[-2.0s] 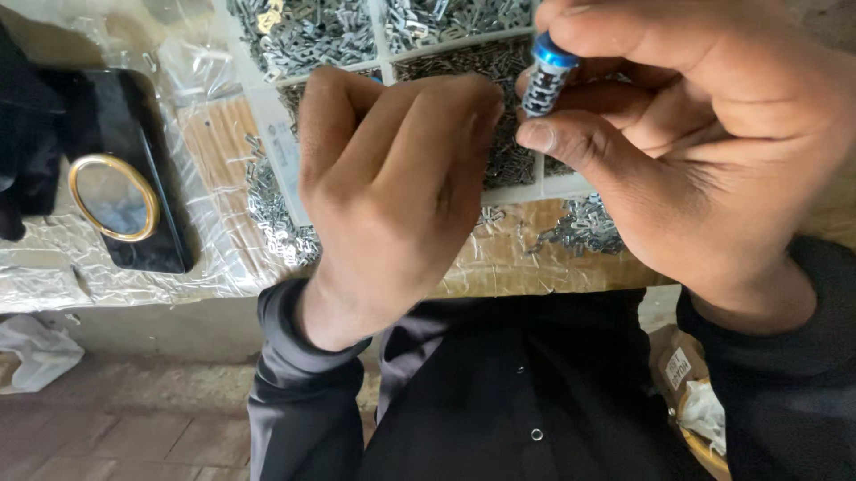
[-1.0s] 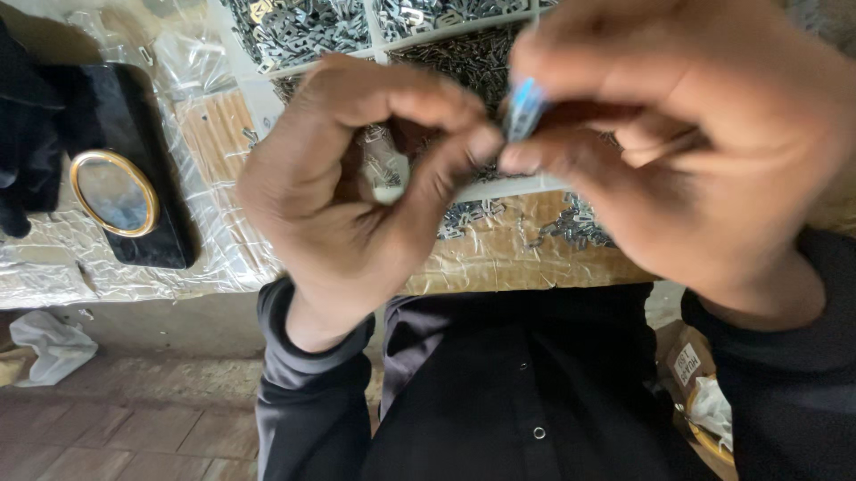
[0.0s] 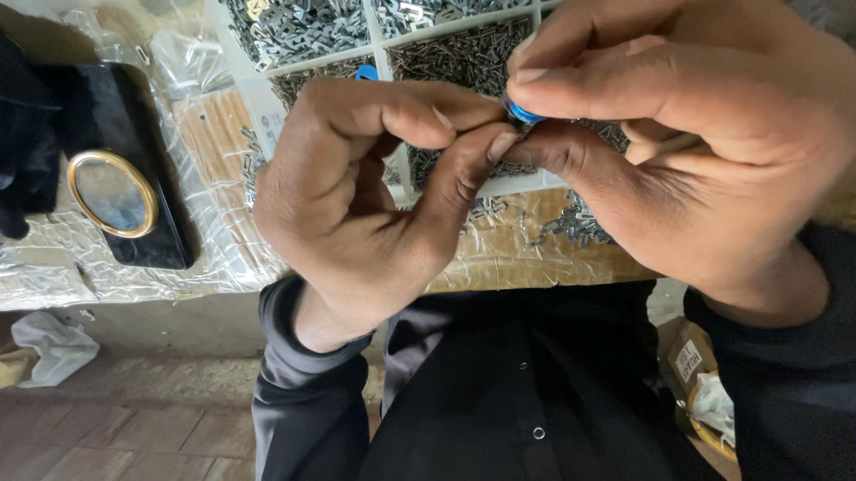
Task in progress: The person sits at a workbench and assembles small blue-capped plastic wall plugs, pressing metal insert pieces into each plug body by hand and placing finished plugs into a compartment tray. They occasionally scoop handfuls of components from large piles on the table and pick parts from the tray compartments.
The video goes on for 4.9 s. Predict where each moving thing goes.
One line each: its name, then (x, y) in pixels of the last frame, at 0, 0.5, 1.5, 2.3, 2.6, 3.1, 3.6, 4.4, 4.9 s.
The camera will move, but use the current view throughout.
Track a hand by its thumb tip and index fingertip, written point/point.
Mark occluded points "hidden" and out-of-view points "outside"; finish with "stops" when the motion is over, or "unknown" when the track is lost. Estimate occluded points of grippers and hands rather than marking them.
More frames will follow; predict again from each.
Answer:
blue-capped lock cylinder plug: (523, 114) (543, 78) (530, 113) (539, 72) (539, 96) (527, 114) (514, 165) (634, 334) (667, 290)
left hand: (491, 123)/(435, 106) (492, 95)/(486, 70) (483, 135)/(435, 123) (490, 117)/(454, 92) (483, 133)/(439, 126) (477, 148)/(423, 152) (475, 171)/(426, 158) (798, 189)/(803, 167) (523, 397)/(518, 381)
right hand: (533, 133)/(534, 76) (537, 108)/(575, 32) (533, 131)/(563, 76) (557, 119)/(593, 60) (541, 126)/(567, 60) (535, 130)/(545, 74) (521, 171)/(547, 140) (614, 348)/(650, 322) (655, 319)/(704, 286)

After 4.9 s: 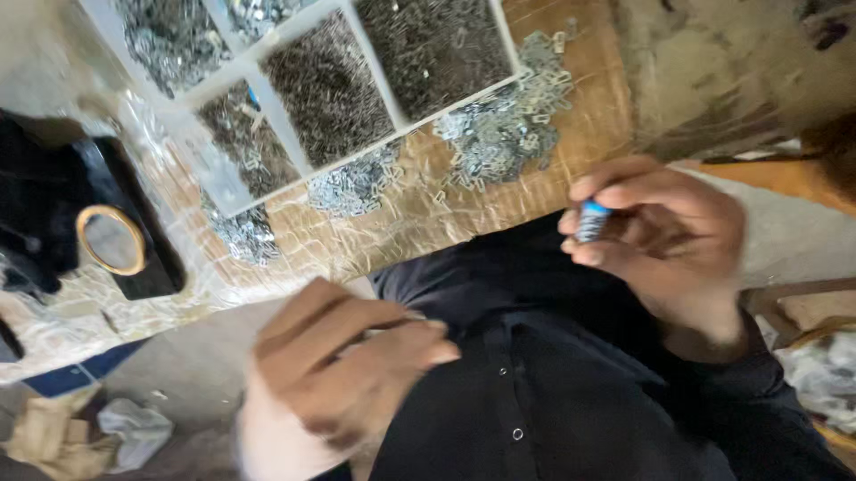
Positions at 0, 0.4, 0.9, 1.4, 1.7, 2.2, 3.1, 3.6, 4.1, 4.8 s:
blue-capped lock cylinder plug: (591, 222) (617, 150) (618, 222) (466, 292) (483, 286) (470, 294) (457, 286) (463, 277) (413, 305) (429, 310)
pair of black-headed keys on a ring: hidden (562, 182) (579, 174) stops
left hand: (447, 341)/(427, 319) (496, 222)/(513, 193) (447, 252)/(437, 227) (418, 304)/(403, 299) (458, 292)/(439, 286) (430, 275)/(399, 246) (403, 295)/(391, 296) (437, 289)/(419, 281) (353, 281)/(303, 257) (354, 288)/(310, 267)
right hand: (593, 255)/(618, 207) (607, 183)/(665, 119) (596, 255)/(617, 176) (476, 318)/(466, 272) (489, 312)/(483, 267) (479, 321)/(463, 272) (464, 311)/(454, 263) (470, 308)/(462, 262) (424, 330)/(402, 286) (444, 332)/(422, 296)

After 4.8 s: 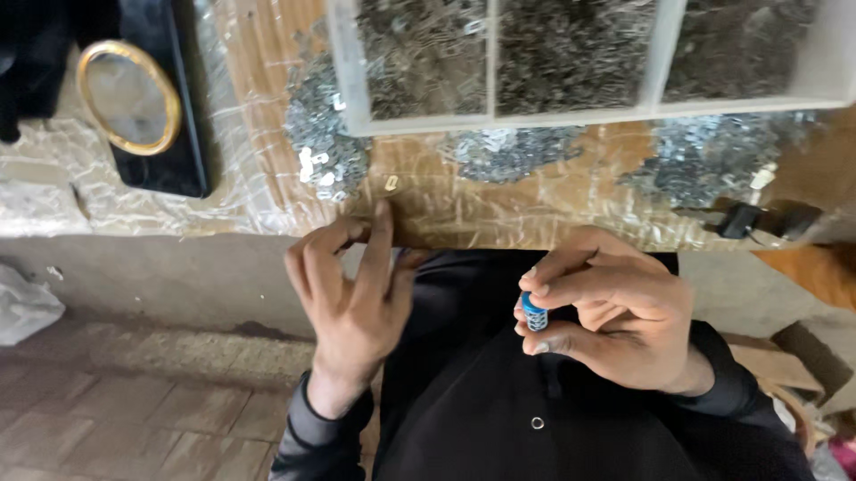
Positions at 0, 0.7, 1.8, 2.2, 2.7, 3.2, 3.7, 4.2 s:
blue-capped lock cylinder plug: (535, 311) (610, 301) (617, 306) (611, 301) (595, 298) (609, 315) (625, 312) (576, 294)
left hand: (416, 250)/(385, 215) (597, 309)/(609, 305) (516, 252)/(519, 249) (498, 247)/(495, 251) (556, 315)/(563, 313) (588, 312)/(590, 282) (577, 252)/(612, 214) (451, 283)/(458, 283)
right hand: (542, 339)/(537, 296) (608, 327)/(618, 283) (614, 332)/(629, 284) (600, 327)/(620, 277) (597, 326)/(610, 277) (604, 343)/(613, 299) (622, 341)/(640, 296) (576, 326)/(593, 273)

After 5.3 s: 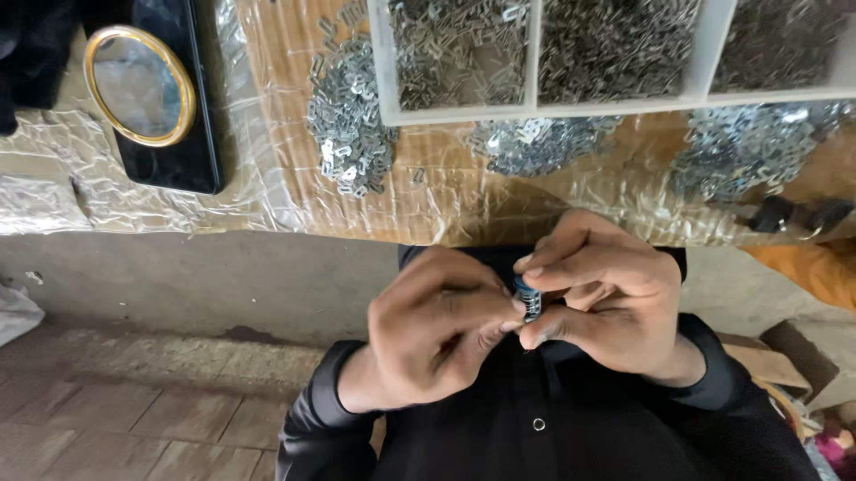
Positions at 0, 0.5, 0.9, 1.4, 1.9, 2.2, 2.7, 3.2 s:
blue-capped lock cylinder plug: (530, 298) (558, 358) (570, 292) (576, 289) (741, 294) (847, 298) (579, 271) (557, 300)
pair of black-headed keys on a ring: (797, 216) (797, 216) (797, 216) (797, 216) (797, 216) (797, 216) (367, 373) (411, 286)
left hand: (508, 322)/(507, 310) (559, 365)/(562, 314) (438, 240)/(430, 228) (570, 301)/(578, 295) (646, 393)/(680, 358) (712, 244)/(782, 211) (442, 352)/(419, 324) (475, 288)/(441, 277)
right hand: (529, 336)/(527, 278) (561, 384)/(543, 325) (575, 325)/(572, 264) (578, 318)/(581, 269) (653, 404)/(636, 332) (833, 317)/(836, 288) (608, 268)/(585, 239) (589, 308)/(576, 279)

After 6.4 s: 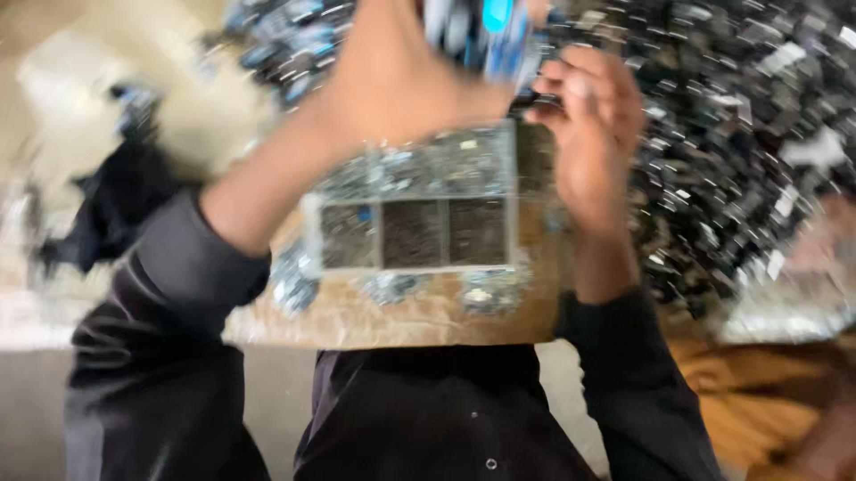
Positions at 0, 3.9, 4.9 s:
handful of blue-capped plugs: hidden (564, 130) (498, 214)
right hand: (562, 67)/(559, 42) (637, 113)/(586, 78) (558, 177)/(529, 161)

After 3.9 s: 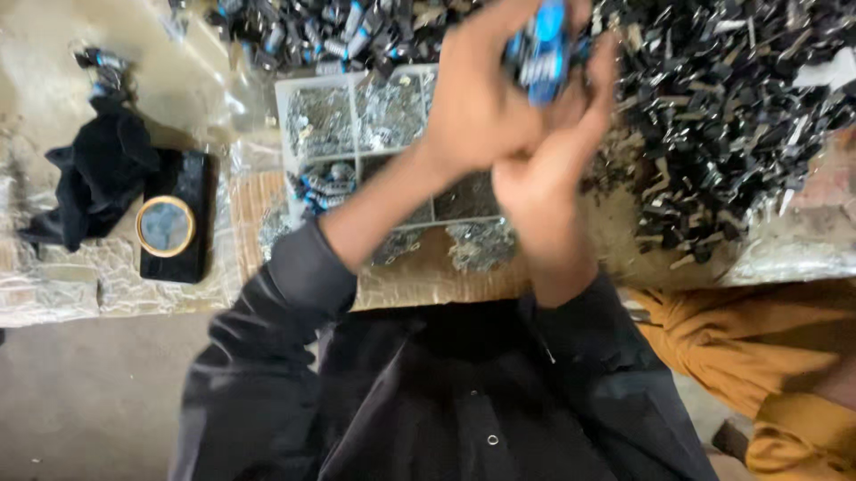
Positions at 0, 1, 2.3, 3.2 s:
handful of blue-capped plugs: (544, 56) (487, 163) (464, 182) (464, 182)
handful of blue-capped plugs: hidden hidden (364, 218) (326, 193)
left hand: (610, 48)/outside (450, 117)/(472, 125) (292, 175)/(323, 189) (290, 157)/(303, 164)
right hand: (623, 33)/outside (545, 116)/(515, 103) (354, 198)/(349, 206) (331, 145)/(323, 164)

